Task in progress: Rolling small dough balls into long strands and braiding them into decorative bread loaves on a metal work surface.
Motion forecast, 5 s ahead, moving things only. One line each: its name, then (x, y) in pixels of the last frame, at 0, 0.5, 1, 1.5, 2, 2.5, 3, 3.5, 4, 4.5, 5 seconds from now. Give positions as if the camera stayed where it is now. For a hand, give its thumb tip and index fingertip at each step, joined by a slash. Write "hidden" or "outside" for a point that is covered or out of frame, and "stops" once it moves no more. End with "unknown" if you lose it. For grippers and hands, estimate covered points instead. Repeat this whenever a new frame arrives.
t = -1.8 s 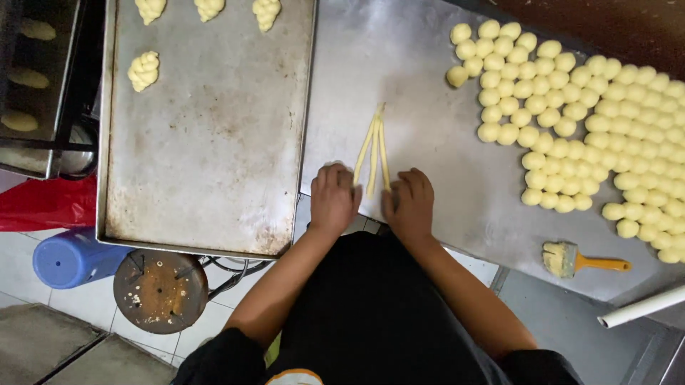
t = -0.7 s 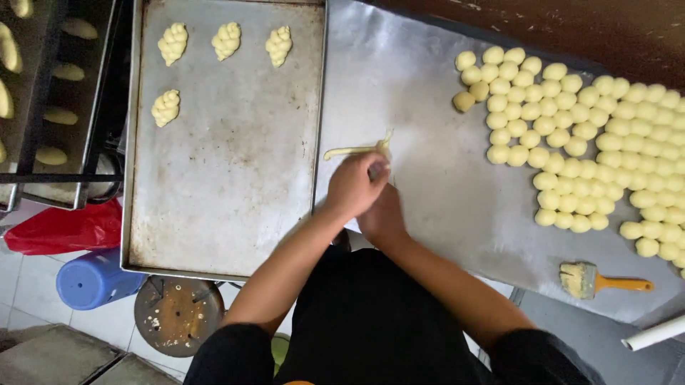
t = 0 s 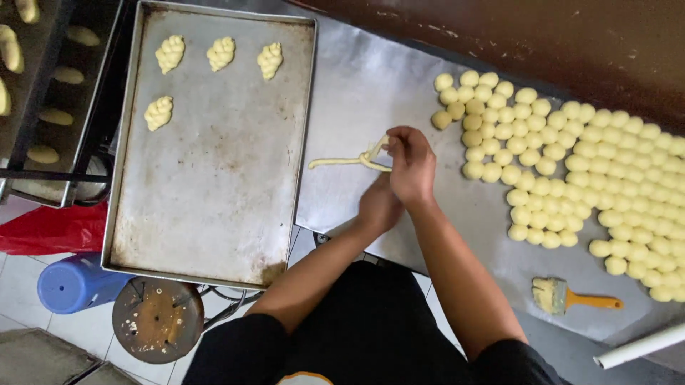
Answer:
braided yellow dough: (367, 158) (372, 159) (367, 159) (367, 159) (370, 161) (369, 165) (371, 168) stops
left hand: (404, 190)/(405, 177) (403, 192)/(398, 191) (321, 159)/(317, 152) (362, 167)/(362, 160) (411, 192)/(403, 165) (329, 169)/(327, 166) (395, 207)/(389, 182) (354, 183)/(353, 183) (373, 211)/(379, 195) (368, 197)/(367, 191) (366, 209)/(373, 199)
right hand: (397, 140)/(392, 134) (406, 175)/(405, 168) (337, 189)/(336, 173) (374, 187)/(371, 183) (411, 152)/(414, 150) (358, 195)/(355, 179) (407, 182)/(408, 171) (383, 188)/(382, 190) (389, 185)/(388, 184) (389, 208)/(377, 197) (381, 196)/(382, 196)

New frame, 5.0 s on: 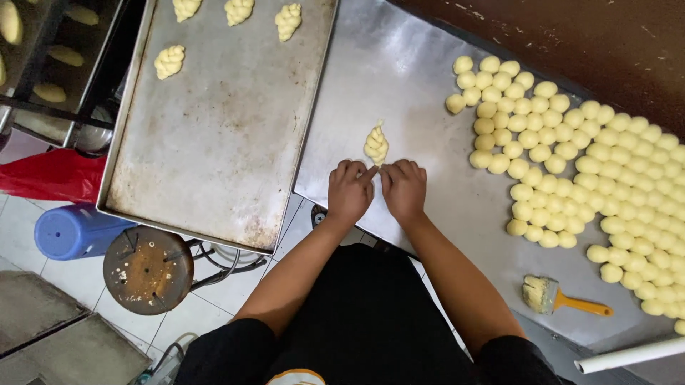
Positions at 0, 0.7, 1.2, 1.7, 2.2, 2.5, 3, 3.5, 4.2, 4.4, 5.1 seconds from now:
braided yellow dough: (376, 145) (376, 145) (373, 145) (188, 114) (160, 114) stops
yellow dough piece: (479, 159) (479, 159) (479, 159) (479, 159) (466, 153) (459, 149) (384, 188) (389, 152) (373, 206) (371, 205) (385, 171)
left hand: (367, 180)/(376, 171) (384, 171)/(375, 170) (376, 155)/(360, 142) (171, 119)/(149, 93) (146, 130)/(125, 109) (168, 135)/(163, 133) (303, 163)/(305, 149) (301, 195)/(308, 183) (334, 195)/(340, 175) (354, 198)/(360, 183) (390, 188)/(380, 149)
right hand: (384, 170)/(385, 170) (402, 144)/(393, 133) (367, 134)/(362, 121) (189, 102)/(189, 95) (218, 128)/(213, 121) (435, 146)/(437, 136) (380, 205)/(382, 202) (353, 126)/(379, 96) (343, 235)/(359, 196) (387, 204)/(381, 190) (387, 192)/(401, 156)

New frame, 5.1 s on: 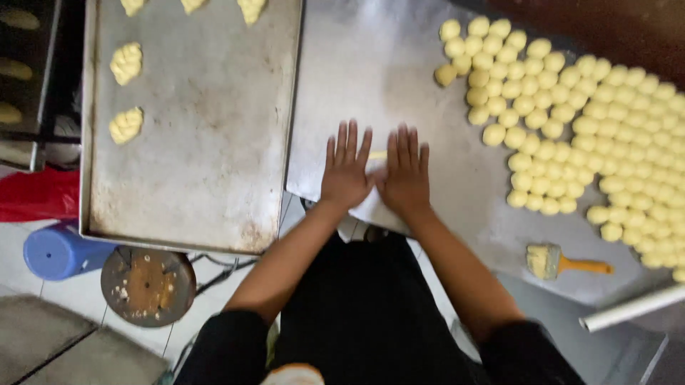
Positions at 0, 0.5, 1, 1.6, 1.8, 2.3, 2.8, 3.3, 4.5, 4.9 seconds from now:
yellow dough piece: (377, 156) (378, 140) (386, 140) (353, 157) stops
yellow dough piece: (493, 135) (493, 135) (493, 135) (493, 135) (493, 135) (414, 184) (413, 143) (413, 144) (420, 192) (425, 185)
left hand: (384, 178)/(369, 138) (387, 182)/(383, 141) (348, 139)/(350, 130) (342, 204)/(339, 194) (342, 217)/(341, 195) (338, 212)/(345, 196) (334, 215)/(341, 204) (347, 200)/(354, 189) (420, 234)/(412, 187) (394, 187)/(399, 171)
right hand: (381, 181)/(392, 142) (386, 185)/(403, 142) (421, 146)/(423, 141) (366, 114)/(381, 115) (403, 111)/(419, 110) (423, 194)/(422, 183) (373, 127)/(404, 91) (368, 128)/(405, 91) (421, 235)/(451, 204) (468, 206)/(478, 189)

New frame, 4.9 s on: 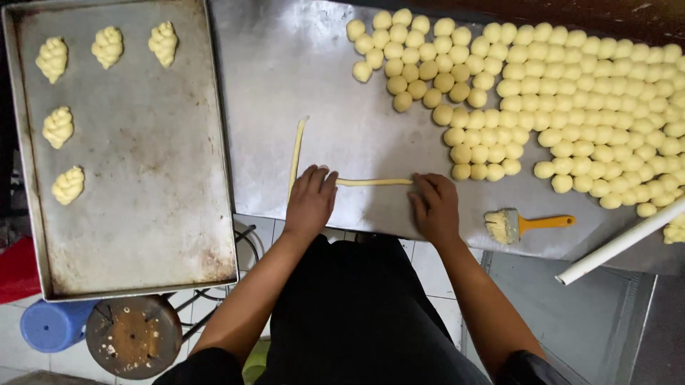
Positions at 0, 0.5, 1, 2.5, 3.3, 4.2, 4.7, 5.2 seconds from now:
yellow dough piece: (371, 182) (332, 174) (314, 164) stops
yellow dough piece: (402, 102) (402, 102) (402, 102) (379, 139) (389, 214) (398, 200) (375, 199) (311, 175)
left hand: (335, 191)/(337, 174) (327, 219)/(324, 210) (325, 226)/(321, 207) (307, 216)/(312, 205) (365, 223)/(368, 212) (376, 209)/(371, 178) (344, 209)/(343, 204) (304, 214)/(299, 209)
right hand: (409, 194)/(414, 175) (336, 138)/(330, 136) (305, 117)/(313, 109) (336, 140)/(365, 100) (420, 223)/(414, 213) (412, 216)/(434, 187) (401, 191)/(401, 192) (295, 137)/(301, 129)

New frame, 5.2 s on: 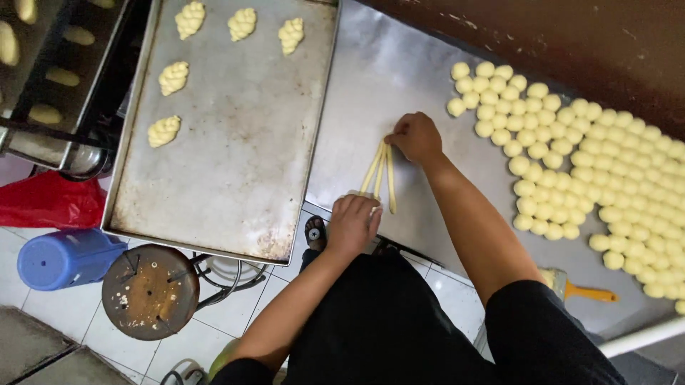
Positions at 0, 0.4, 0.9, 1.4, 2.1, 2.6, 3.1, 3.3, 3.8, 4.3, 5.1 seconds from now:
braided yellow dough: hidden hidden (388, 159) (386, 133) (380, 150) (388, 141) (392, 143) (395, 143) (385, 141) (388, 141) (390, 146)
left hand: (381, 211)/(378, 204) (379, 225)/(379, 208) (377, 172)/(369, 170) (387, 105)/(383, 106) (376, 173)/(375, 168) (421, 172)/(418, 161) (415, 185)/(415, 167) (349, 154)/(348, 141) (351, 125)/(348, 123) (379, 142)/(380, 132) (420, 182)/(418, 164)
right hand: (389, 139)/(397, 134) (411, 151)/(413, 143) (412, 172)/(414, 171) (354, 148)/(352, 143) (383, 196)/(386, 194) (417, 116)/(412, 112) (424, 155)/(423, 147) (410, 168)/(409, 159) (345, 167)/(349, 146) (355, 175)/(354, 163) (433, 149)/(434, 142)

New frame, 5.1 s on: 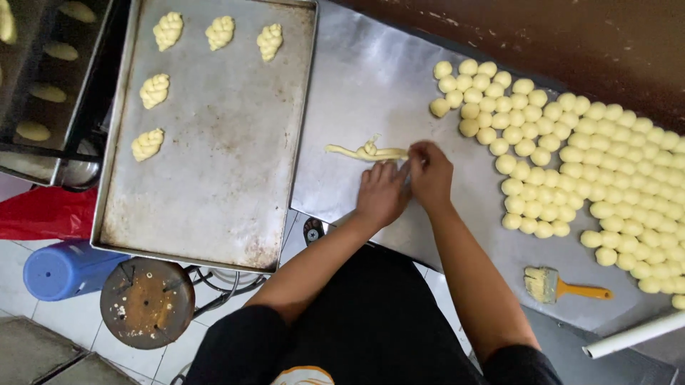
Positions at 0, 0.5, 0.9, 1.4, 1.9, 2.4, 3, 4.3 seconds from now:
braided yellow dough: (370, 152) (367, 153) (369, 154) (369, 160) (370, 158) (370, 159) (369, 158) (364, 165)
left hand: (403, 186)/(400, 168) (346, 155)/(342, 151) (387, 200)/(384, 173) (356, 172)/(353, 171) (369, 201)/(376, 183) (363, 186)/(359, 174) (361, 194)/(370, 184) (374, 177)/(358, 165)
right hand: (413, 153)/(413, 147) (349, 186)/(347, 168) (405, 170)/(408, 161) (373, 179)/(376, 181) (385, 175)/(385, 172) (385, 199)/(373, 186) (376, 183)/(377, 182) (365, 151)/(360, 142)

